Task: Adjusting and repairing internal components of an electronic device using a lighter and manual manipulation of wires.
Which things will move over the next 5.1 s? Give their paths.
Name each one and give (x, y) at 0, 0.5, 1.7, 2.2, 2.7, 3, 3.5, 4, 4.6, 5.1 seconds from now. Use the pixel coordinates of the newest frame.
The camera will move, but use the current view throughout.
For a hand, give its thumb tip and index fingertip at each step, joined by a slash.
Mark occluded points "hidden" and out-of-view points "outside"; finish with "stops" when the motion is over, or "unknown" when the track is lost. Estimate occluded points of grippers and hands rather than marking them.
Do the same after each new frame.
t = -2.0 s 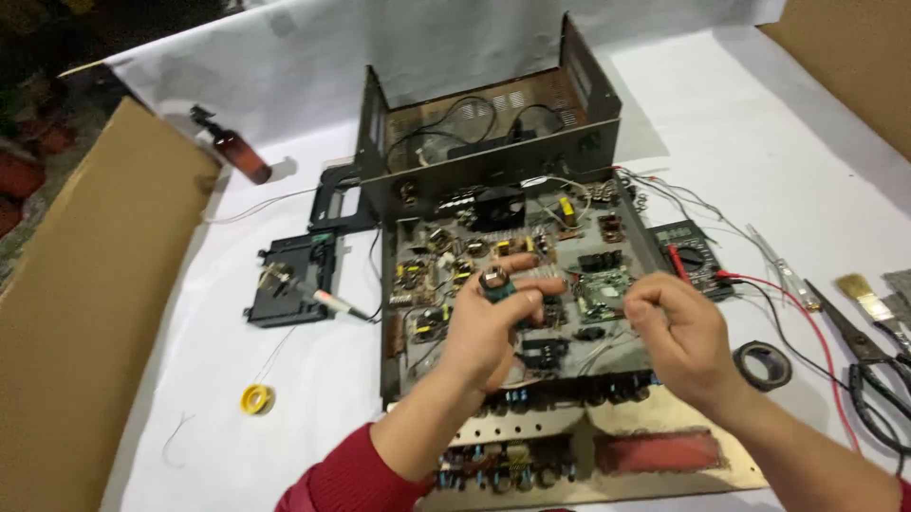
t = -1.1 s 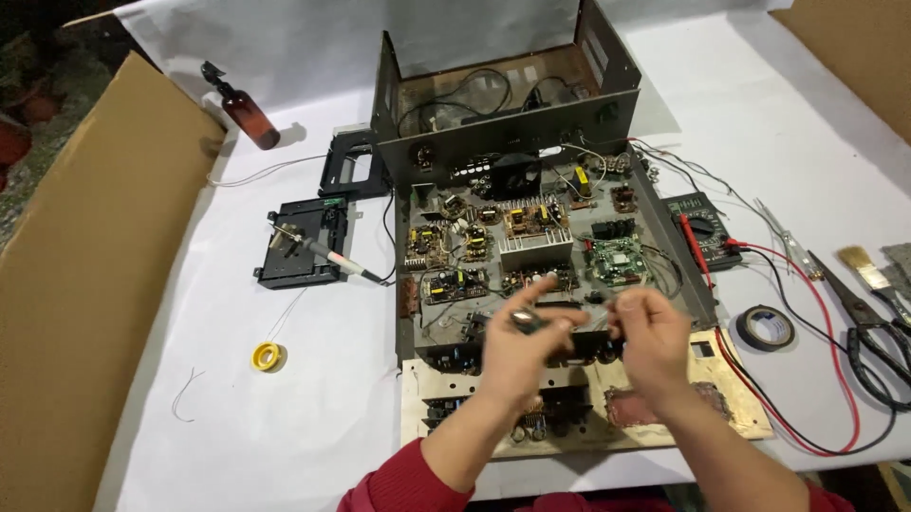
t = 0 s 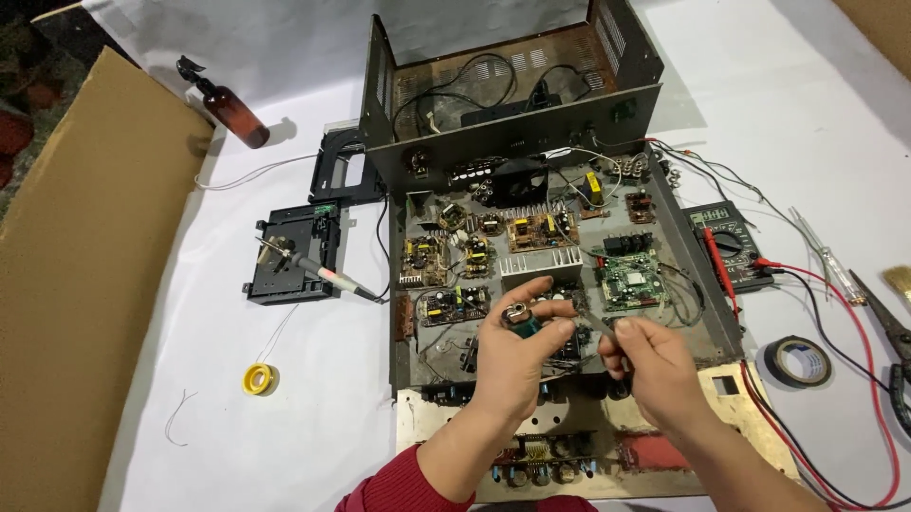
teal lighter with metal top: (520, 320) (516, 310) (464, 307) (489, 295) (525, 348) (530, 406) (524, 395) (521, 393) (449, 323) (428, 339)
translucent hot glue stick: (599, 326) (608, 316) (586, 331) (591, 314) (593, 318) (590, 346) (561, 350) (575, 335) (583, 312) (563, 336)
left hand: (571, 323)/(550, 281) (567, 317)/(543, 275) (485, 317)/(479, 316) (511, 306)/(508, 305) (533, 362)/(543, 339) (527, 391)/(550, 371) (535, 370)/(545, 364) (525, 372)/(540, 360) (473, 330)/(479, 307) (436, 352)/(437, 320)
right hand: (620, 323)/(604, 349) (626, 320)/(628, 324) (597, 337)/(607, 327) (602, 323)/(615, 319) (600, 323)/(614, 319) (598, 340)/(604, 332) (555, 342)/(584, 350) (575, 325)/(580, 320) (597, 314)/(608, 316) (569, 329)/(587, 328)

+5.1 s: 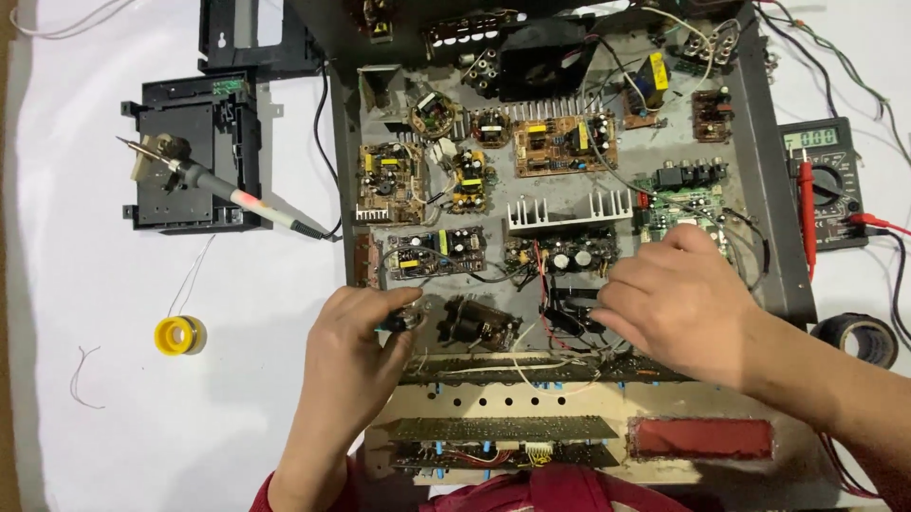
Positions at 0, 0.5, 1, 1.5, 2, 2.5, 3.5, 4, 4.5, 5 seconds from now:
teal lighter with metal top: (403, 319) (403, 322) (465, 331) (597, 342) (581, 349) (590, 361) (487, 411) (497, 396) outside (527, 463)
translucent hot glue stick: (584, 314) (572, 309) (650, 290) (664, 312) (693, 368) (673, 340) (601, 410) (607, 416) (639, 457) (633, 427)
left hand: (414, 332)/(415, 295) (432, 328)/(423, 299) (502, 338)/(503, 314) (648, 368)/(647, 313) (648, 400)/(647, 370) (661, 382)/(665, 352) (568, 430)/(560, 403) (585, 422)/(570, 390) outside/(609, 461) (622, 453)/(591, 423)
right hand: (593, 307)/(619, 307) (592, 297)/(602, 313) (673, 276)/(674, 285) (707, 311)/(705, 326) (722, 358)/(719, 354) (707, 314)/(699, 342) (607, 412)/(629, 392) (627, 422)/(661, 422) (648, 449)/(659, 420) (652, 437)/(644, 402)

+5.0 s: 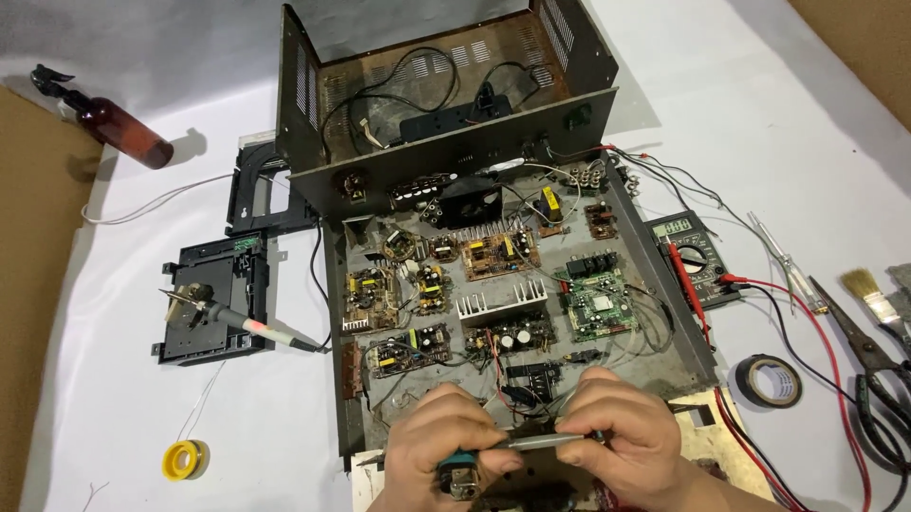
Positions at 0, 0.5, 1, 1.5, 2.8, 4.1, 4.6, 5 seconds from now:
teal lighter with metal top: (458, 474) (431, 447) (474, 445) (473, 445) (461, 270) (601, 212) stops
translucent hot glue stick: (541, 442) (523, 424) (545, 429) (543, 430) (657, 219) (647, 210) (614, 210) (611, 210)
left hand: (520, 450)/(506, 440) (497, 431)/(490, 418) (532, 437)/(516, 428) (530, 438)/(514, 426) (497, 278)/(499, 263) (579, 232)/(589, 229) (579, 236)/(598, 217) (576, 236)/(596, 220)
right hand: (560, 452)/(559, 430) (647, 262)/(643, 259) (619, 232)/(618, 232) (626, 225)/(632, 236) (676, 224)/(676, 221) (661, 219)/(653, 205) (625, 214)/(629, 231) (624, 218)/(632, 236)

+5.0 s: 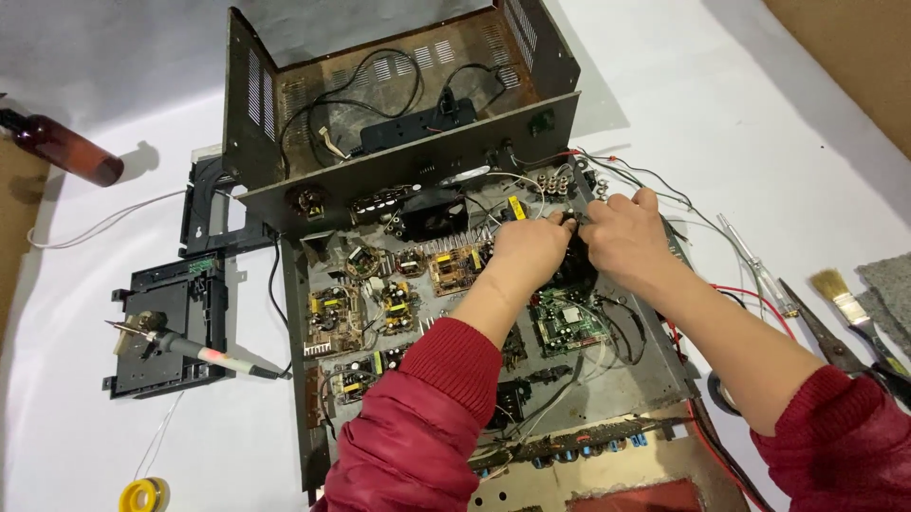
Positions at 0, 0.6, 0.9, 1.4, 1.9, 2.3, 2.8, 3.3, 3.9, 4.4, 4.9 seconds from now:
teal lighter with metal top: (567, 219) (569, 220) (561, 215) (372, 299) (373, 315) (381, 321) (392, 311) (376, 304) (473, 258) stops
translucent hot glue stick: (581, 218) (594, 233) (626, 214) (465, 305) (407, 282) (410, 285) (409, 284) (465, 258) (495, 232) stops
left hand: (545, 247)/(565, 229) (549, 246)/(569, 228) (535, 243)/(575, 223) (365, 263)/(387, 291) (358, 282)/(378, 315) (370, 289)/(391, 332) (381, 292)/(402, 313) (352, 273)/(380, 256) (462, 292)/(472, 276) (462, 286)/(474, 266) (465, 283)/(474, 268)
right hand: (594, 225)/(603, 244) (599, 231)/(608, 236) (660, 225)/(635, 219) (489, 307)/(493, 298) (428, 274)/(425, 268) (425, 276)/(424, 270) (419, 279)/(419, 269) (475, 262)/(474, 250) (509, 234)/(504, 228) (504, 233)/(507, 224) (499, 233)/(512, 226)

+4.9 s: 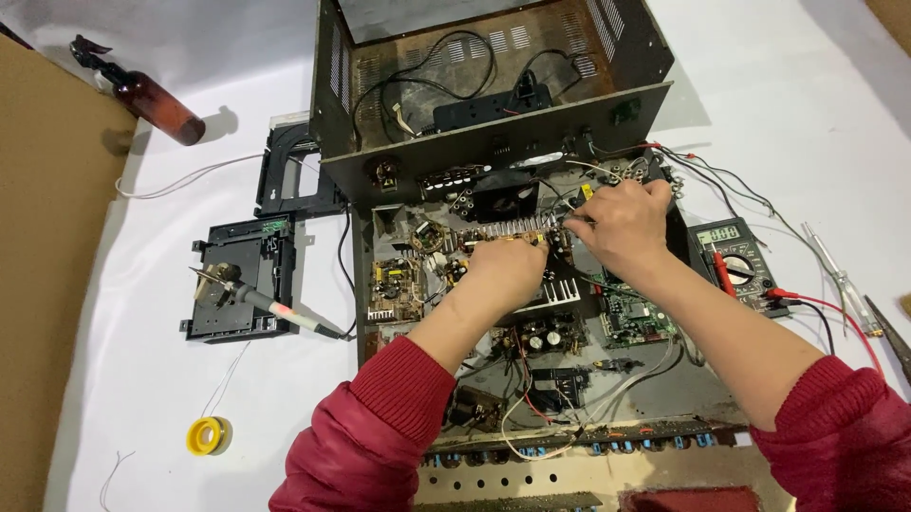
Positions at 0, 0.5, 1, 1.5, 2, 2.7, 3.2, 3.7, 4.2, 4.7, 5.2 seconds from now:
teal lighter with metal top: (539, 243) (540, 243) (533, 235) hidden hidden hidden (516, 240) (522, 260) (546, 271) stops
translucent hot glue stick: (565, 216) (566, 214) (607, 229) (581, 232) (553, 237) (550, 239) (553, 233) (597, 244) (583, 259) stops
left hand: (531, 265)/(539, 252) (535, 264)/(536, 256) (552, 256)/(540, 236) (509, 235)/(516, 242) (516, 222)/(512, 230) (511, 215)/(516, 228) (503, 225)/(503, 220) (555, 245)/(534, 240) (575, 270)/(534, 292) stops
right hand: (568, 220)/(582, 214) (572, 208)/(589, 212) (617, 219)/(634, 232) (598, 225)/(609, 225) (567, 235)/(579, 234) (567, 235)/(581, 235) (566, 227)/(579, 229) (614, 236)/(633, 246) (597, 251)/(605, 254) (592, 257)/(602, 257) (591, 257)/(601, 260)

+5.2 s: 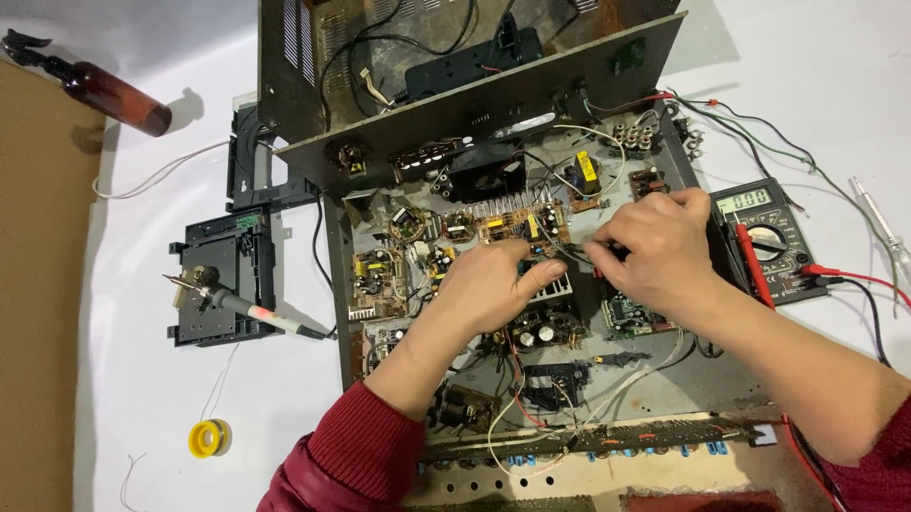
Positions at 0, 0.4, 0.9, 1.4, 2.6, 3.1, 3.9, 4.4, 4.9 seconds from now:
teal lighter with metal top: (532, 263) (532, 263) (531, 262) (531, 262) (530, 262) (530, 263) (529, 262) (480, 231) (417, 252)
translucent hot glue stick: (578, 246) (577, 247) (576, 246) (577, 245) (584, 241) (587, 243) (590, 253) (622, 191) (454, 232)
left hand: (563, 261)/(525, 281) (562, 260)/(527, 277) (561, 261)/(531, 272) (563, 261)/(531, 272) (562, 261)/(530, 270) (562, 262)/(530, 270) (563, 260)/(533, 269) (523, 222)/(499, 206) (409, 224)/(411, 266)
right hand: (587, 238)/(598, 241) (589, 237)/(599, 239) (590, 239)/(597, 240) (590, 237)/(599, 239) (597, 228)/(617, 236) (597, 233)/(598, 235) (602, 239)/(596, 245) (634, 201)/(638, 200) (472, 237)/(478, 226)

